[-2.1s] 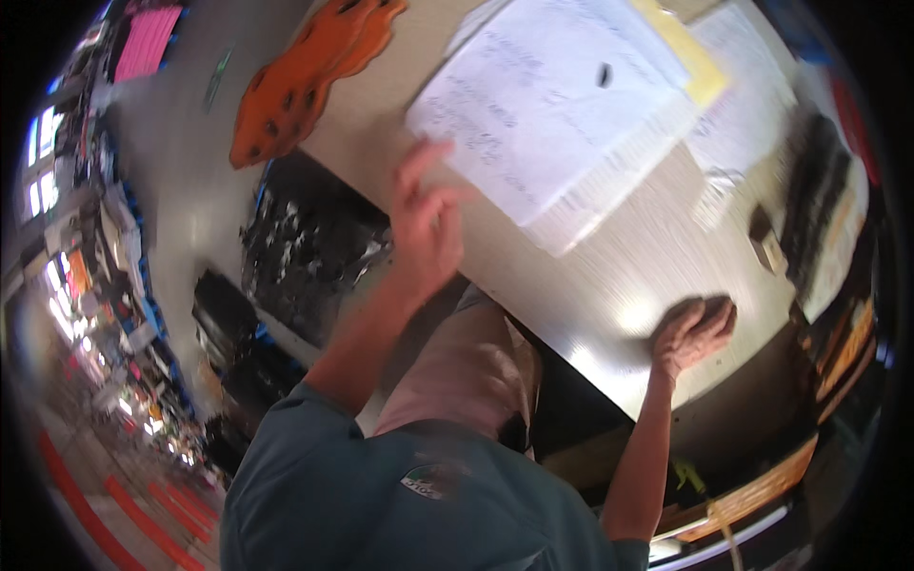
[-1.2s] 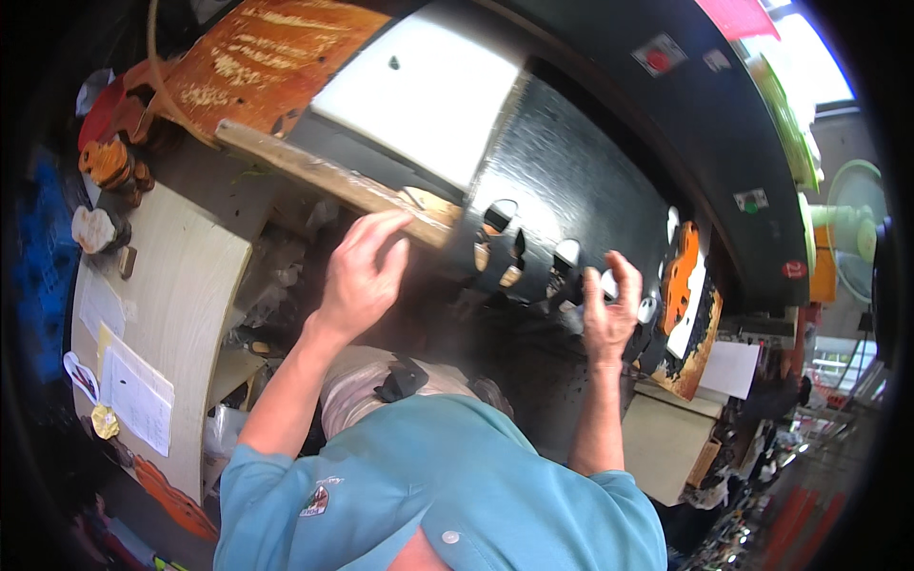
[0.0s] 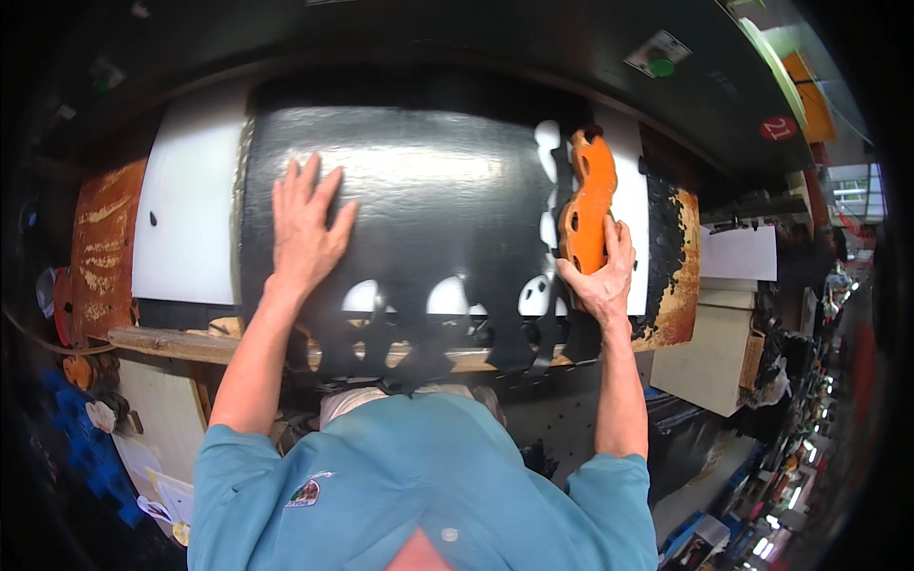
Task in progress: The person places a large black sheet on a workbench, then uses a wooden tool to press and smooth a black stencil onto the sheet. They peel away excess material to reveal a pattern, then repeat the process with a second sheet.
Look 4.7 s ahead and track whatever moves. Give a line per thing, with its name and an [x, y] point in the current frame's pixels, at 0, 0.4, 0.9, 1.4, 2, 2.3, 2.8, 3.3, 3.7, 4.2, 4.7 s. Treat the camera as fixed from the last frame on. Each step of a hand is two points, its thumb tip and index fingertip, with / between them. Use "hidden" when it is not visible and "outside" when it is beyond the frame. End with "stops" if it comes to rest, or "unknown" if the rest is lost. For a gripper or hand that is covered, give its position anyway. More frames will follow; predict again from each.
large black sheet with cutouts: [414, 228] [449, 223] [466, 215] stops
orange cutting die: [588, 203] [705, 236] [653, 235] [598, 226] [589, 226] stops
pile of small black scraps: [663, 243] [663, 243] [663, 243] [663, 243] [631, 243] [657, 250] [657, 249] [633, 257] [659, 257] [699, 237] hidden
left hand: [348, 206]/[336, 170] [323, 204]/[318, 170] [314, 200]/[314, 172] [310, 199]/[311, 173] [630, 343]/[637, 273] [642, 333]/[650, 276] [654, 341]/[660, 295] [649, 288]/[633, 259] [665, 263]/[665, 238] [695, 252]/[698, 215] [651, 291]/[656, 261]
right hand: [560, 267]/[608, 219] [727, 322]/[706, 240] [661, 257]/[627, 227] [601, 271]/[615, 250] [630, 146]/[628, 136] [639, 203]/[635, 180] [627, 174]/[623, 158] [621, 217]/[612, 195] [653, 234]/[642, 233] [699, 214]/[693, 205] [673, 208]/[671, 186]

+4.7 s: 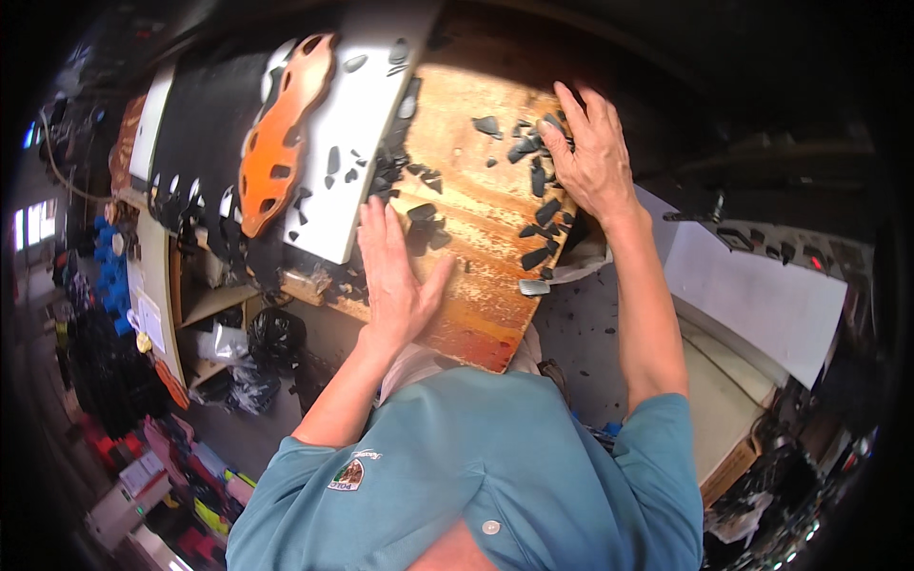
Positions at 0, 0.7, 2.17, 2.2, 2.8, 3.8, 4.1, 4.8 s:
orange cutting die: [283, 136] [283, 136] [283, 136] [283, 136] [293, 130] [307, 138] stops
left hand: [450, 256]/[401, 197] [404, 236]/[374, 186] [638, 264]/[630, 187] [640, 269]/[632, 189] [238, 162]/[220, 144] [247, 132]/[233, 113] stops
right hand: [543, 133]/[559, 99] [404, 197]/[399, 177] [644, 182]/[640, 162] [648, 177]/[645, 158] [274, 193]/[295, 124] [389, 164]/[444, 121] [766, 246]/[786, 272] [783, 223]/[806, 240]

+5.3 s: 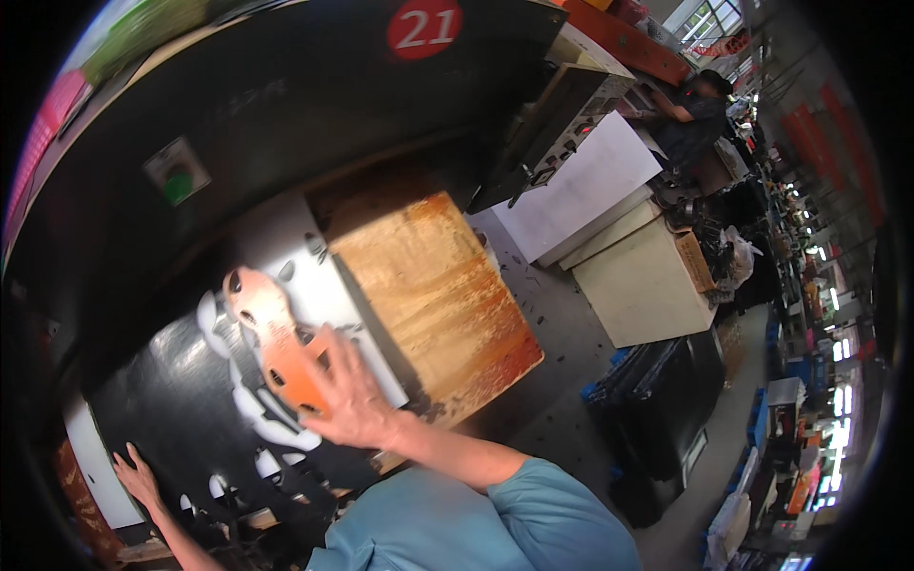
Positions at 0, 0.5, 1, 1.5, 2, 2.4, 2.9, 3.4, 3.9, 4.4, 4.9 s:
large black sheet with cutouts: [186, 421] [208, 404] [200, 451] [219, 472] [184, 537] [314, 512] [522, 529] outside [420, 533] [220, 421] [233, 430]
orange cutting die: [280, 343] [274, 342] [421, 318] [312, 397] stops
left hand: [129, 447]/[114, 453] [124, 448]/[123, 453] [129, 520]/[131, 514] [146, 550]/[149, 548] outside outside outside [298, 485]/[337, 464] outside [125, 483]/[112, 457] [202, 507]/[182, 498]
right hand: [307, 413]/[307, 342] [324, 399]/[318, 331] [458, 355]/[473, 300] [300, 302]/[299, 255] outside/[221, 497] outside/[294, 569] outside unknown

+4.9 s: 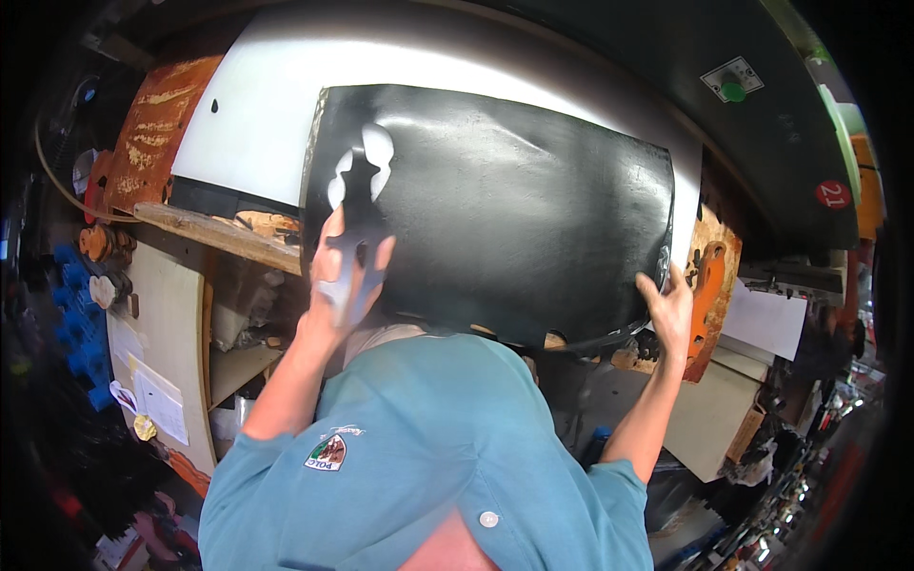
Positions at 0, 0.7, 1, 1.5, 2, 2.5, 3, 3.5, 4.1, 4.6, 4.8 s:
large black sheet with cutouts: [493, 214] [506, 230] [522, 200] [516, 198] [528, 186] [523, 179] [503, 175] [503, 175] [503, 175] [503, 175] [476, 184]
orange cutting die: [707, 297] [707, 297] [707, 297] [707, 297] [707, 297] [703, 291] [703, 304] [561, 143] [473, 77] [481, 101] [480, 108]
left hand: [384, 245]/[368, 217] [375, 226]/[366, 206] [424, 144]/[396, 138] [397, 138]/[369, 158] [448, 67]/[425, 79] [434, 153]/[431, 114] [432, 149]/[432, 113] [436, 169]/[436, 135] [437, 169]/[442, 134] [435, 165]/[439, 129] [430, 161]/[437, 125]
right hand: [638, 276]/[656, 256] [691, 343]/[684, 325] [657, 269]/[653, 272] [653, 277]/[642, 294] [672, 212]/[663, 226] [672, 318]/[707, 310] [685, 316]/[713, 304] [548, 224]/[592, 178] [454, 139]/[514, 87] [461, 161]/[511, 115] [478, 152]/[520, 119]

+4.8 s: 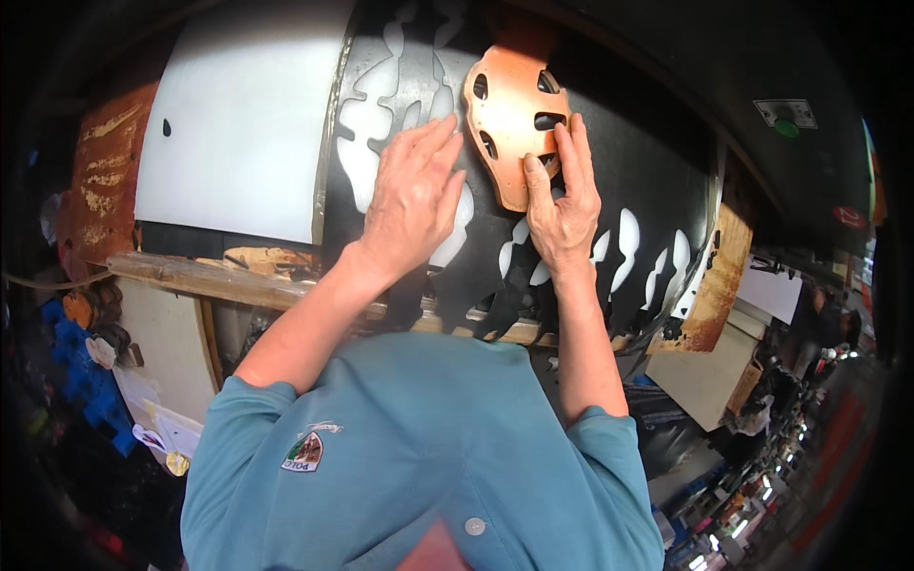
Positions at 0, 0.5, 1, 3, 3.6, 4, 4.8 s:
large black sheet with cutouts: [507, 200] [496, 201] [518, 209] [512, 219] [486, 224] [487, 238] [494, 222]
orange cutting die: [516, 114] [503, 110] [487, 153] stops
left hand: [453, 177]/[460, 135] [443, 160]/[453, 124] [447, 289]/[435, 299] unknown
right hand: [511, 165]/[559, 122] [486, 193]/[547, 125] [512, 210]/[543, 182] [481, 257]/[477, 263] [471, 261]/[469, 270] [685, 281]/[668, 278] [574, 278]/[580, 289]

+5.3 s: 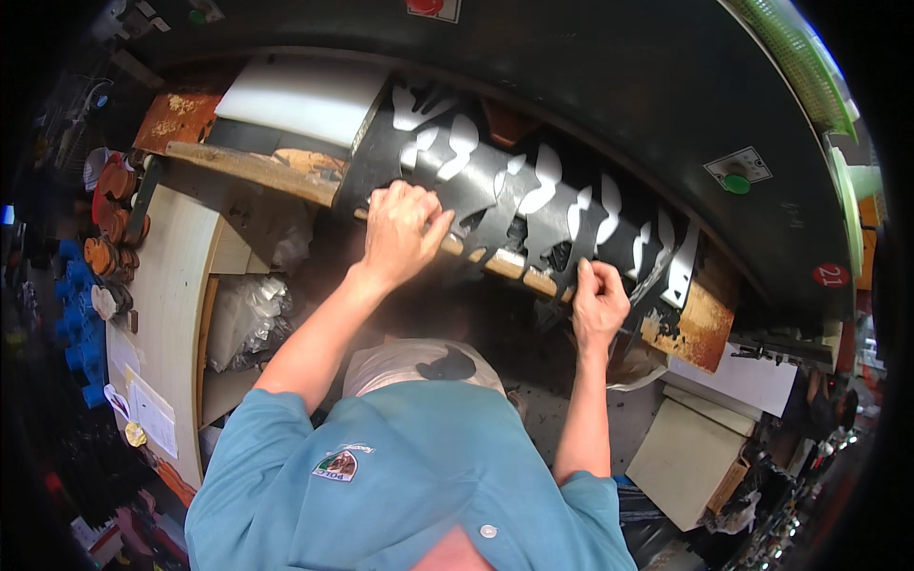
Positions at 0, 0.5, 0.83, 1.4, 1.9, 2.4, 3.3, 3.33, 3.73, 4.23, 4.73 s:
large black sheet with cutouts: [514, 193] [536, 169] [536, 169] [536, 169] [536, 169] [536, 169] [536, 169] [536, 169] [536, 169] [536, 160] [538, 157]
orange cutting die: [504, 123] [527, 79] [549, 73] [600, 92] [611, 118] [616, 122] [616, 150] [616, 148] [640, 169] [588, 116] [590, 130]
black perforated cut-out piece: hidden hidden hidden [533, 119] [545, 109] [535, 92] hidden hidden hidden hidden hidden
left hand: [448, 216]/[433, 216] [483, 100]/[494, 81] [502, 118]/[510, 93] [522, 128]/[515, 128] [529, 125]/[528, 116] [517, 113]/[521, 127] [511, 130]/[504, 105] [528, 144]/[525, 112] [538, 195]/[555, 148] [524, 195]/[536, 142] [508, 195]/[518, 169]
right hand: [583, 261]/[584, 271] [494, 144]/[553, 102] [531, 134]/[567, 104] [619, 121]/[597, 113] [591, 163]/[633, 132] [535, 126]/[535, 104] [582, 205]/[643, 174] [578, 207]/[638, 170] [623, 207]/[658, 177] [561, 179]/[596, 135] [551, 203]/[611, 155]

